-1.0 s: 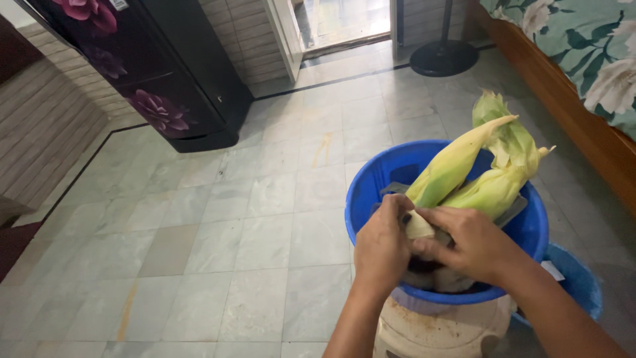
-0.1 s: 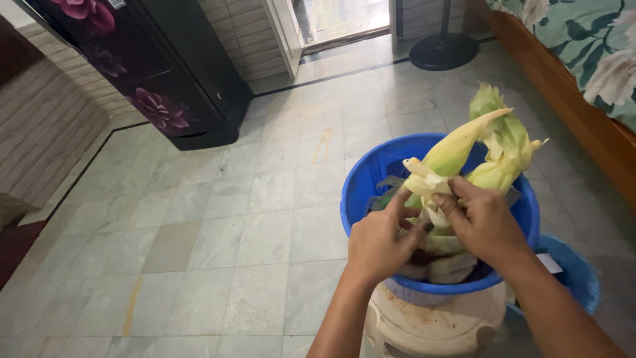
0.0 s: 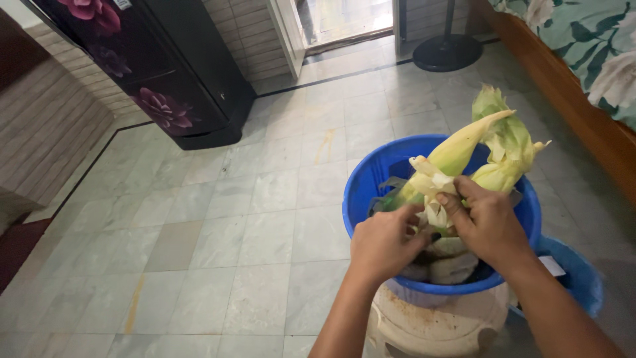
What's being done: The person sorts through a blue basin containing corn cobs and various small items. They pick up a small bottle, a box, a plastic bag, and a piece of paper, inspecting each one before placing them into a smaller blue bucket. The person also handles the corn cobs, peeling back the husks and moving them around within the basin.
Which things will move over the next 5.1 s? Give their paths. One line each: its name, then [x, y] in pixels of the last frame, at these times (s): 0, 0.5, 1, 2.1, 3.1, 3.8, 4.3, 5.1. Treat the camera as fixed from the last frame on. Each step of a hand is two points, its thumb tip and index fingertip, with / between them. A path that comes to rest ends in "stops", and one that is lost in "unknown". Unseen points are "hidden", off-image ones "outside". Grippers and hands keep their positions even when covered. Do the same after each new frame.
pale torn corn husk: [432, 188] [475, 172] [594, 146] [604, 252] [545, 291] hidden hidden hidden
partly husked pale corn cob: [444, 246] [448, 240] [453, 242] [443, 246] [443, 246] [443, 246] [443, 246] [410, 222]
left hand: [431, 233]/[424, 209] [420, 230]/[418, 226] [413, 233]/[418, 233] [597, 287]/[595, 260] [632, 251]/[630, 227] [438, 200]/[434, 155] [391, 210]/[396, 181] [382, 209]/[392, 193]
right hand: [440, 194]/[448, 194] [472, 176]/[473, 181] [567, 156]/[559, 153] [585, 274]/[598, 272] [606, 224]/[623, 210] [454, 187]/[458, 159] [459, 191]/[446, 174] [422, 218]/[419, 209]

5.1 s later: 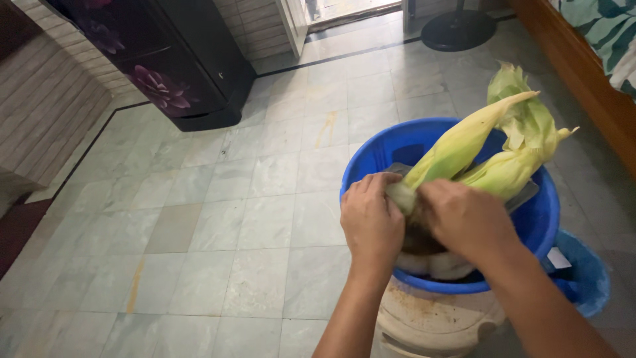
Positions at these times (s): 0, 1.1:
partly husked pale corn cob: [414, 211] [439, 218]
left hand: [385, 197]/[395, 179] [418, 202]/[428, 157]
right hand: [428, 207]/[425, 197] [444, 181]/[441, 171]

